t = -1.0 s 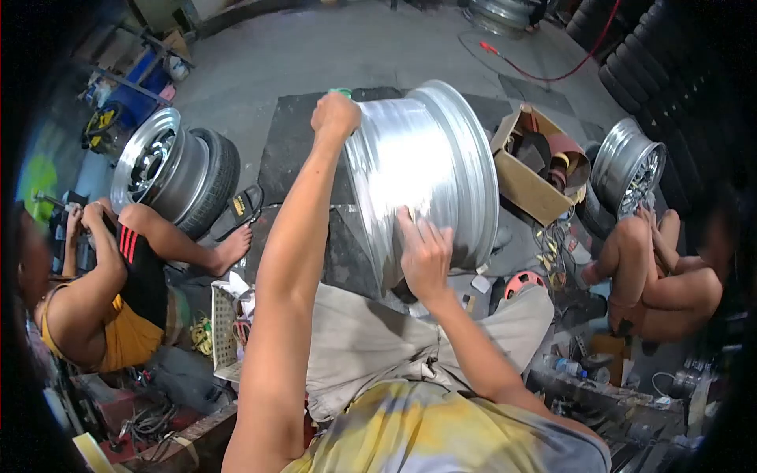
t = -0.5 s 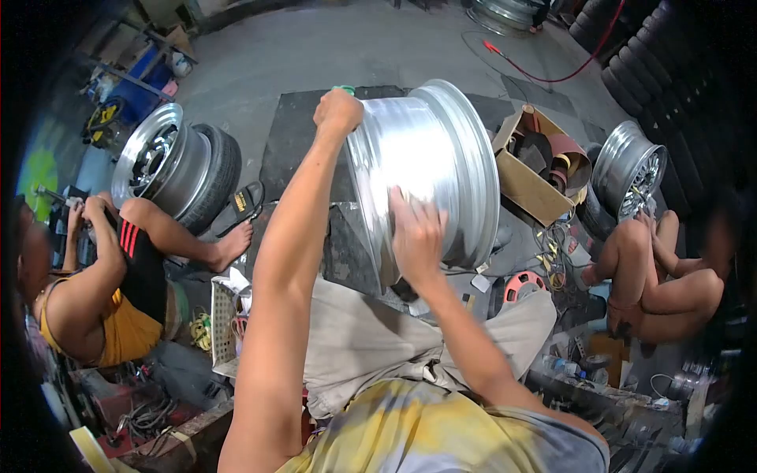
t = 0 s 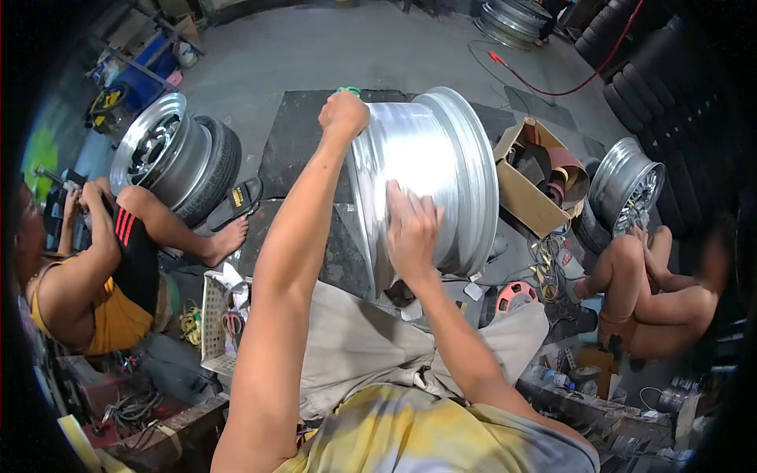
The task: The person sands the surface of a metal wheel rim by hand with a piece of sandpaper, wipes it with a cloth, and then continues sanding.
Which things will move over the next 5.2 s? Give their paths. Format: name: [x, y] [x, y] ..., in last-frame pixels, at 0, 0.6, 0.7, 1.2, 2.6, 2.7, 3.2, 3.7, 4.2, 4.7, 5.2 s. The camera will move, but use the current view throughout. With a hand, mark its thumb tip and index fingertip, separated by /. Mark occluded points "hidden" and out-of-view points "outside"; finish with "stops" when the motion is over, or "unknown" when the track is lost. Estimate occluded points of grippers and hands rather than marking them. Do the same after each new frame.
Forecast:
green cloth: [349, 91] [349, 91] [348, 92] [351, 93] [349, 93] [350, 93] [350, 91] [352, 90] [348, 81] [418, 232] [395, 104]
small piece of sandpaper: [393, 187] [397, 212] [389, 177] [395, 217] [385, 177] [392, 213] [390, 171] [407, 199] [450, 235] [506, 266] [503, 276]
left hand: [354, 106]/[349, 106] [357, 109]/[349, 107] [356, 110]/[348, 109] [355, 109]/[347, 110] [355, 108]/[347, 109] [355, 109]/[348, 110] [358, 106]/[347, 107] [358, 104]/[348, 104] [355, 97]/[348, 98] [391, 267]/[416, 240] [368, 112]/[364, 102]
right hand: [399, 214]/[394, 186] [399, 230]/[396, 200] [397, 214]/[395, 184] [402, 241]/[398, 212] [392, 203]/[387, 173] [396, 231]/[390, 203] [401, 198]/[395, 170] [418, 218]/[407, 192] [452, 251]/[444, 230] [496, 268]/[510, 249] [493, 271]/[501, 266]

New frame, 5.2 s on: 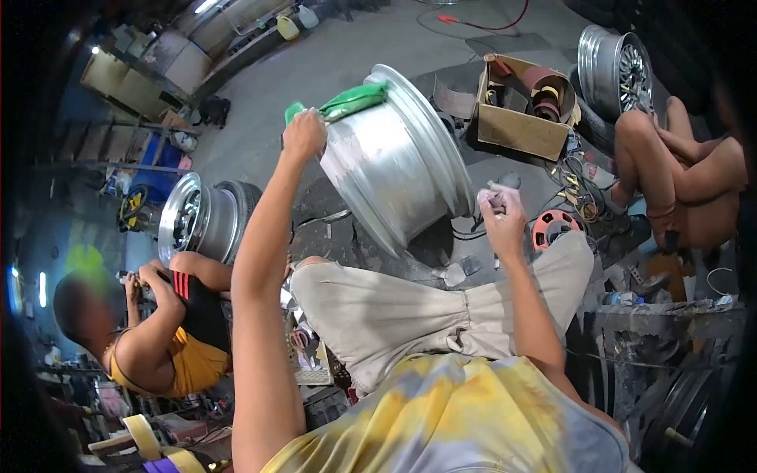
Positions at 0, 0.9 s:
green cloth: [339, 104] [448, 264]
left hand: [321, 120]/[317, 115] [435, 262]/[435, 253]
right hand: [484, 200]/[492, 193] [500, 191]/[495, 193]

